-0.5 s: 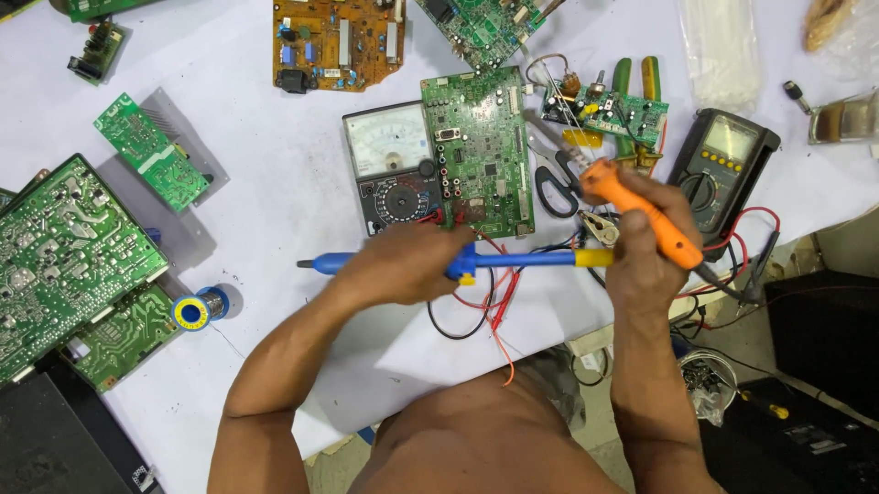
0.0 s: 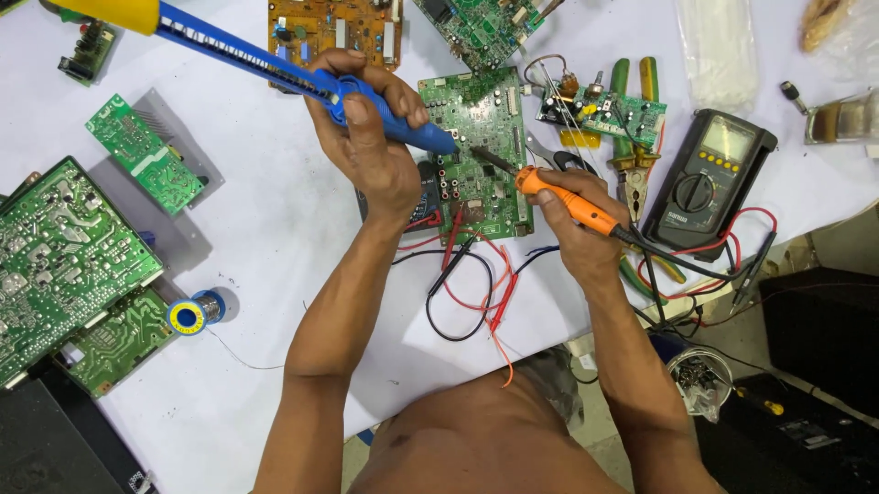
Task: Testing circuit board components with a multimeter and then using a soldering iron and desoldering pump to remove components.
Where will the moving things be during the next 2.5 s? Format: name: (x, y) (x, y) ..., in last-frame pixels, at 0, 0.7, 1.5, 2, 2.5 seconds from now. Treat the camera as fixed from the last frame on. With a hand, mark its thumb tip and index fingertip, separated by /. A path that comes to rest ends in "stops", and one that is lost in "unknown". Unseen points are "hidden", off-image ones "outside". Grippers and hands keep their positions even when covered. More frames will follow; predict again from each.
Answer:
blue and yellow desoldering pump: (341, 99) (386, 91) (507, 294) (320, 81) (372, 82)
orange-handled soldering iron: (556, 195) (557, 195) (560, 238) (563, 195) (561, 195)
left hand: (357, 98)/(359, 61) (416, 91)/(402, 64) (492, 313)/(501, 275) (333, 92)/(356, 57) (399, 78)/(394, 55)
right hand: (539, 198)/(543, 177) (542, 193)/(547, 175) (598, 273)/(569, 221) (551, 198)/(554, 177) (545, 197)/(550, 178)

